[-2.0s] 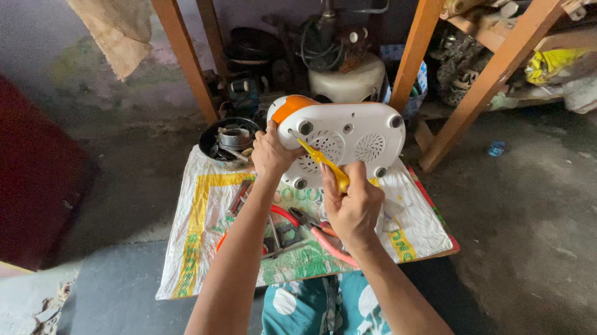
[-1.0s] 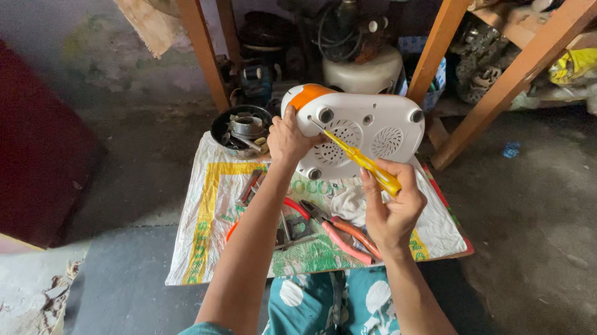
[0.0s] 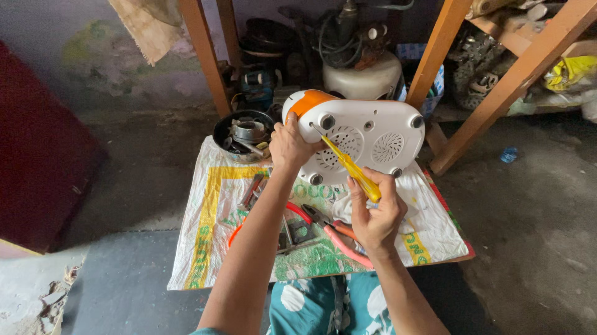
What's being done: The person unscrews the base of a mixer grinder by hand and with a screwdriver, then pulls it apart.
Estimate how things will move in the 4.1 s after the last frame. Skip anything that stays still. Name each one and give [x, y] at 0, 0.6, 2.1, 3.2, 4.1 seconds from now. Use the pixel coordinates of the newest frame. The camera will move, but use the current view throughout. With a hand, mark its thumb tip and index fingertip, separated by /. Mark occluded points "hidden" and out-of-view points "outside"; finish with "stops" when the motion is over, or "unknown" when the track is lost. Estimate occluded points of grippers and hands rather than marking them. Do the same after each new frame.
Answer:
yellow screwdriver: [347, 163] [346, 163] [350, 150] [349, 155] [353, 143]
right hand: [352, 180]/[367, 172] [350, 183]/[363, 174] [363, 167]/[368, 156] [353, 162]/[372, 175] [378, 152]/[385, 143]

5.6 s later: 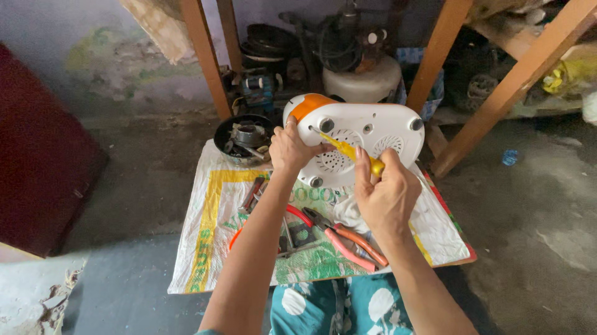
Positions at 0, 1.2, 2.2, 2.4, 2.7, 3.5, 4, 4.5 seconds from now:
yellow screwdriver: [349, 151] [345, 164] [340, 149] [343, 151] [343, 151] [344, 154] [341, 154] [340, 149]
right hand: [359, 151]/[375, 170] [358, 187]/[359, 179] [354, 172]/[344, 154] [358, 175]/[348, 157] [358, 173]/[350, 156] [348, 166]/[368, 165] [346, 160]/[360, 161] [344, 165]/[357, 158]

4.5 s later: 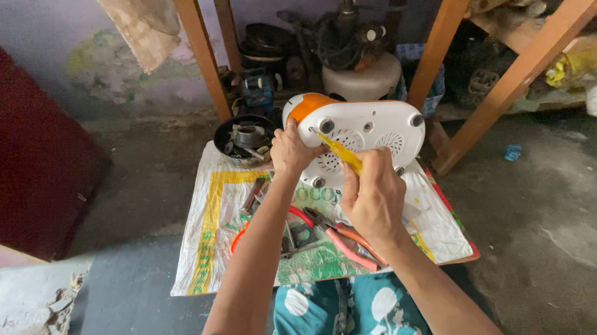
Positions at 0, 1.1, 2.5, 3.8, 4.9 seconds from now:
yellow screwdriver: [340, 150] [355, 149] [339, 140] [336, 141] [333, 135]
left hand: [329, 152]/[292, 122] [333, 153]/[290, 121] [326, 143]/[286, 105] stops
right hand: [343, 166]/[357, 159] [371, 153]/[384, 154] [346, 154]/[355, 148] [340, 158]/[347, 150] [338, 149]/[343, 139]

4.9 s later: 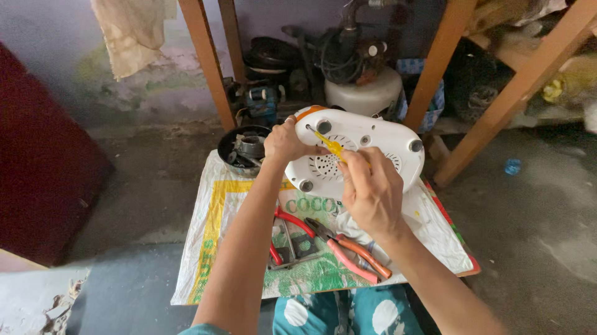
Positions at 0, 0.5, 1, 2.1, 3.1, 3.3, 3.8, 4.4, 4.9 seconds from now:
yellow screwdriver: [336, 149] [332, 142] [326, 136] [351, 142] [336, 156] [336, 157] [335, 157] [332, 142] [337, 135]
right hand: [341, 163]/[345, 153] [330, 151]/[346, 153] [323, 141]/[337, 141] [356, 149]/[368, 143] [343, 176]/[342, 163] [348, 178]/[340, 164] [347, 179]/[337, 166] [349, 156]/[339, 151] [338, 143]/[353, 134]

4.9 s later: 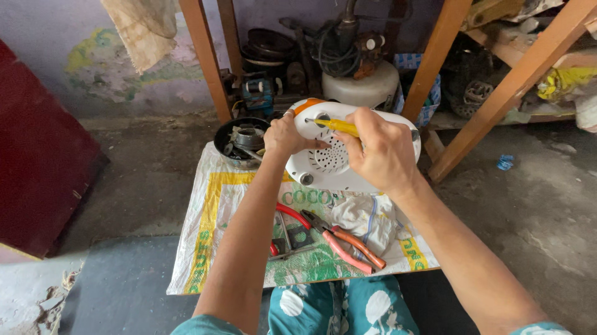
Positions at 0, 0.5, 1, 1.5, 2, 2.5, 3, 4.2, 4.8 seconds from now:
yellow screwdriver: [337, 126] [321, 134] [324, 135] [325, 133] [343, 144] [338, 143] [337, 142] [333, 148] [334, 147]
right hand: [338, 133]/[353, 124] [323, 148]/[330, 141] [324, 145]/[334, 131] [322, 140]/[334, 131] [349, 154]/[356, 147] [345, 155]/[349, 147] [343, 154]/[348, 146] [341, 166]/[341, 158] [341, 163]/[342, 155]

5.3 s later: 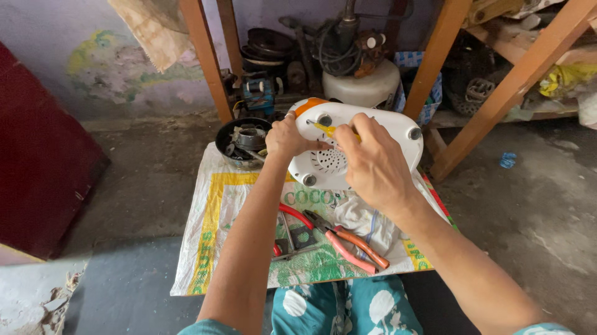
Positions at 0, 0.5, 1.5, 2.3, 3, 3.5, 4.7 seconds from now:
white and orange mixer grinder: [354, 143] [355, 143] [349, 157] [346, 157] stops
yellow screwdriver: [333, 132] [332, 131] [376, 182] [402, 171] [389, 157] [388, 150] [380, 158]
left hand: [331, 152]/[290, 116] [331, 151]/[289, 117] [319, 187]/[286, 138] [330, 169]/[341, 121] [329, 160]/[340, 121] [328, 159]/[341, 120] [328, 160]/[336, 123]
right hand: [350, 150]/[344, 142] [336, 142]/[343, 134] [395, 192]/[398, 189] [415, 178]/[420, 181] [392, 171]/[400, 162] [388, 155]/[406, 160] [378, 174]/[386, 168]

